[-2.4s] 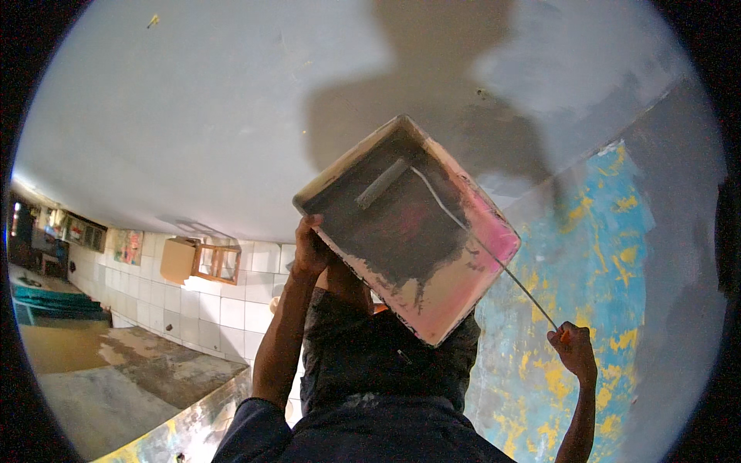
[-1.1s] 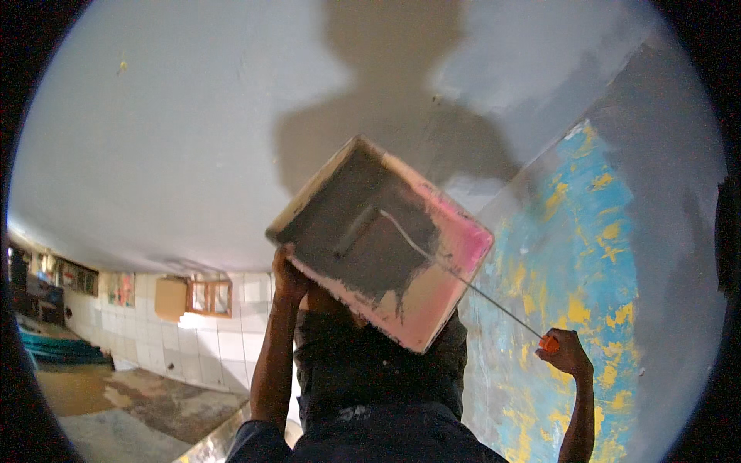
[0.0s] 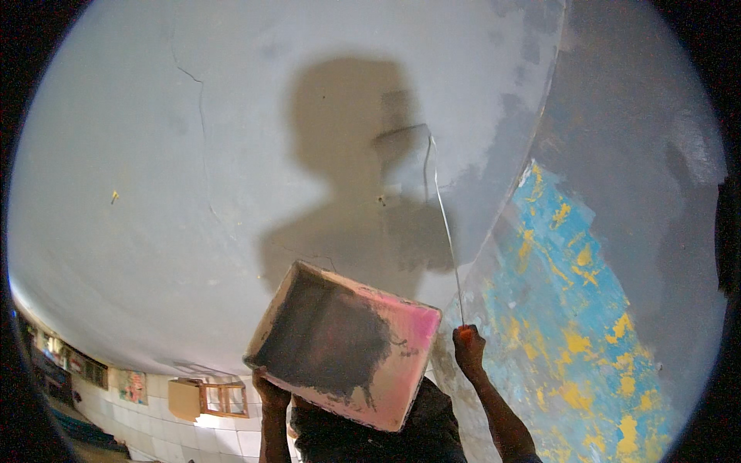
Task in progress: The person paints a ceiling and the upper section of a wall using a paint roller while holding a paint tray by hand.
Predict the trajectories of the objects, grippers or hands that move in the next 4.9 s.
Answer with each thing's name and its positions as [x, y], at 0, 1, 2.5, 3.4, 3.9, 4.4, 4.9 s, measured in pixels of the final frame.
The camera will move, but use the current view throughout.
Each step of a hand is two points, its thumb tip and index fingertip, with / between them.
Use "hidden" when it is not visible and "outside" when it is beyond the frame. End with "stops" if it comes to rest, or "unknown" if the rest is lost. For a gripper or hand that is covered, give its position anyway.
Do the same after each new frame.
long paint roller with orange handle: [446, 226] [437, 208] [458, 194] [460, 159] [455, 161] [452, 47] [470, 58]
right hand: [455, 331]/[460, 331] [450, 314]/[455, 313] [455, 295]/[461, 297] [457, 267]/[464, 269] [448, 267]/[457, 267] [448, 150]/[457, 155] [463, 156]/[468, 167]

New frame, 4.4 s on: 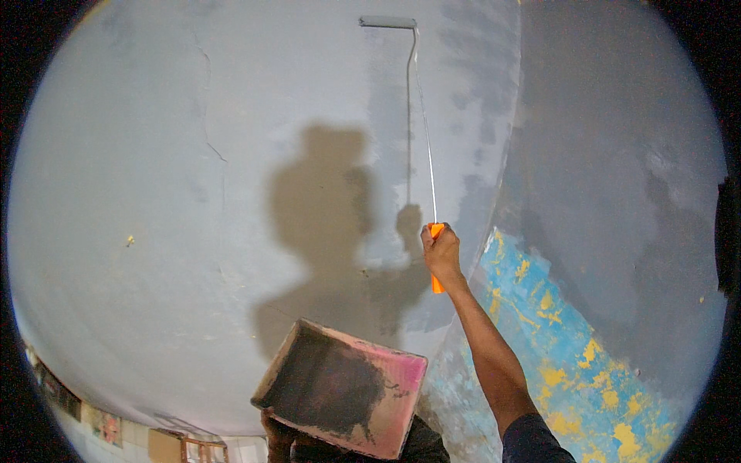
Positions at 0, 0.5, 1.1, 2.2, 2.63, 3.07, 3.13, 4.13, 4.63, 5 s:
long paint roller with orange handle: [428, 150] [441, 158] [440, 140] [436, 250] [443, 267] [442, 254] [440, 268] [430, 324] [425, 312] [455, 300]
right hand: [424, 231]/[431, 234] [436, 234]/[440, 242] [437, 215]/[445, 225] [441, 330]/[447, 332] [443, 354]/[448, 357] [440, 335]/[446, 339] [441, 350]/[446, 354] [436, 401]/[441, 403] [433, 392]/[438, 392] [453, 393]/[458, 392]

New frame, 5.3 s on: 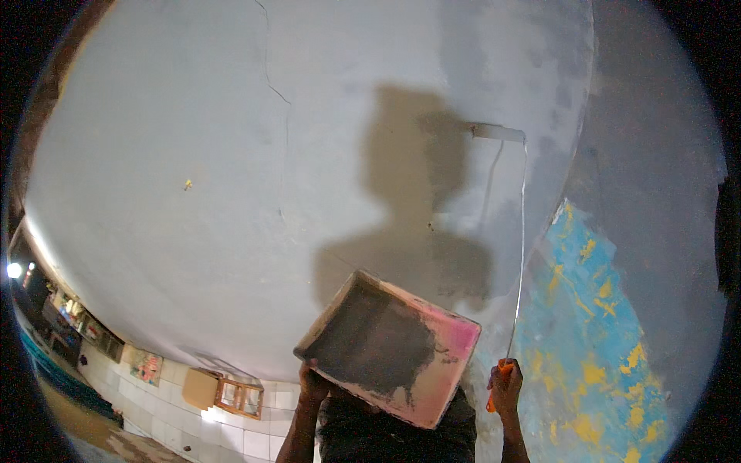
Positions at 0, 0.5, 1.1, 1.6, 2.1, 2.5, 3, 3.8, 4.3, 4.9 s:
pink paint tray: [389, 348] [396, 350] [393, 354] [395, 356] [396, 354] [401, 355] [401, 356] [396, 356] [396, 356] [401, 359]
long paint roller with orange handle: [521, 255] [501, 262] [429, 248] [375, 218] [362, 195] [354, 189] [342, 188] [366, 217] [395, 196] [401, 164]
left hand: [312, 362]/[324, 347] [327, 378]/[324, 364] [332, 390]/[326, 373] [330, 388]/[328, 372] [328, 387]/[330, 375] [329, 387]/[327, 373] [330, 387]/[327, 373] [325, 389]/[325, 375] [328, 390]/[325, 374] [331, 398]/[328, 380]
right hand: [494, 374]/[500, 371] [495, 375]/[499, 373] [453, 365]/[452, 363] [393, 346]/[391, 340] [365, 303]/[364, 299] [359, 297]/[357, 293] [341, 289]/[345, 282] [368, 329]/[367, 323] [398, 297]/[394, 295] [405, 269]/[404, 266]

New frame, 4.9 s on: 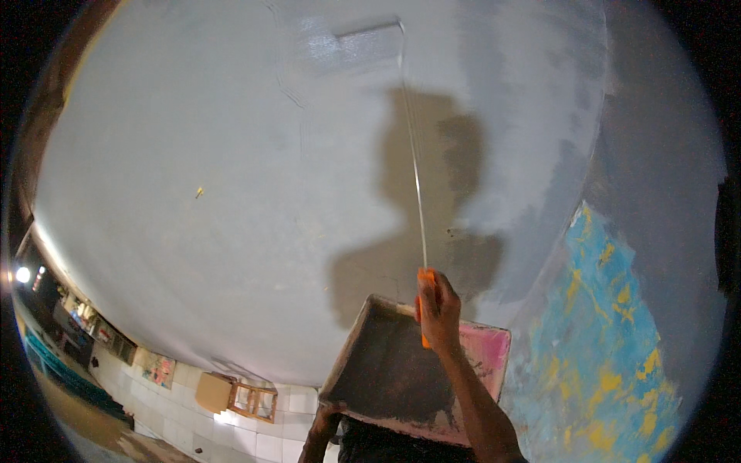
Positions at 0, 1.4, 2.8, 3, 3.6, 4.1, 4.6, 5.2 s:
pink paint tray: [416, 369] [425, 374] [433, 375] [435, 374] [448, 377] [461, 381] stops
long paint roller with orange handle: [416, 174] [367, 179] [323, 271] [317, 281] [333, 282] [341, 268] [344, 268] [336, 268]
left hand: [344, 410]/[341, 391] [345, 354]/[329, 329] [328, 378]/[330, 382] [329, 384]/[331, 387] [334, 375]/[341, 385] [358, 368]/[361, 371] [362, 362]/[369, 372] [358, 362]/[365, 371]
right hand: [422, 282]/[420, 279] [374, 289]/[377, 284] [518, 383]/[503, 390] [525, 372]/[508, 374] [529, 388]/[516, 394] [539, 391]/[529, 395] stops

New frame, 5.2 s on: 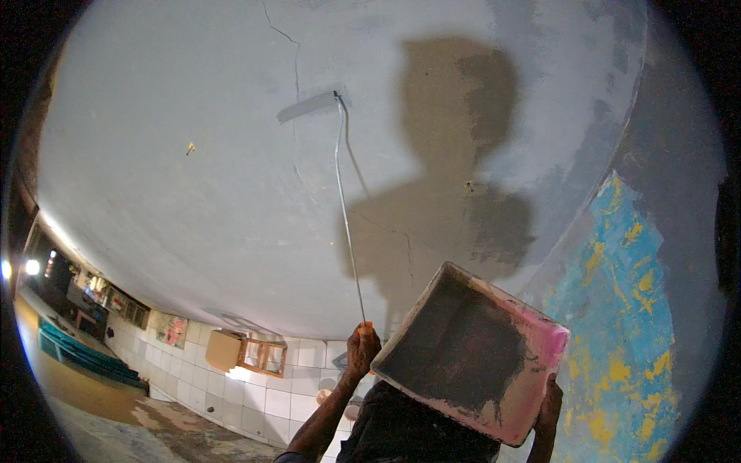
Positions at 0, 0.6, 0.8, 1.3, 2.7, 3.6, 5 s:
pink paint tray: [472, 352] [473, 351] [472, 351] [472, 351] [473, 351] [468, 351] [445, 346]
long paint roller with orange handle: [346, 220] [336, 216] [339, 219] [342, 218] [382, 218] [384, 216] [296, 220]
left hand: [367, 327]/[375, 337] [343, 323]/[348, 330] [343, 323]/[350, 333] [343, 322]/[351, 330] [380, 319]/[384, 328] [385, 311]/[390, 320] [310, 330]/[320, 343]
right hand: [558, 374]/[539, 383] [552, 374]/[540, 379] [552, 374]/[539, 380] [551, 374]/[541, 380] [545, 378]/[540, 383] [546, 373]/[534, 383] [531, 355]/[524, 362]

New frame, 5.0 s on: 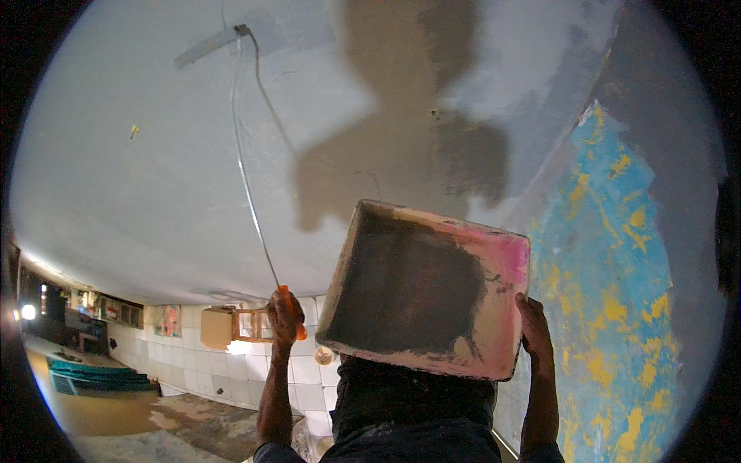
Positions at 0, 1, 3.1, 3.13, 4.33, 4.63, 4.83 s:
pink paint tray: [426, 292] [415, 293] [406, 293] stops
long paint roller with orange handle: [245, 179] [379, 114] [433, 110] [432, 110] [444, 96] [432, 91] [455, 100]
left hand: [278, 295]/[292, 307] [309, 330]/[321, 331] [316, 340]/[325, 325] stops
right hand: [520, 296]/[514, 303] [487, 300]/[509, 278] [504, 243]/[512, 240] [503, 242]/[511, 238] [510, 218]/[512, 220] [501, 209]/[502, 210] [515, 214]/[516, 214]

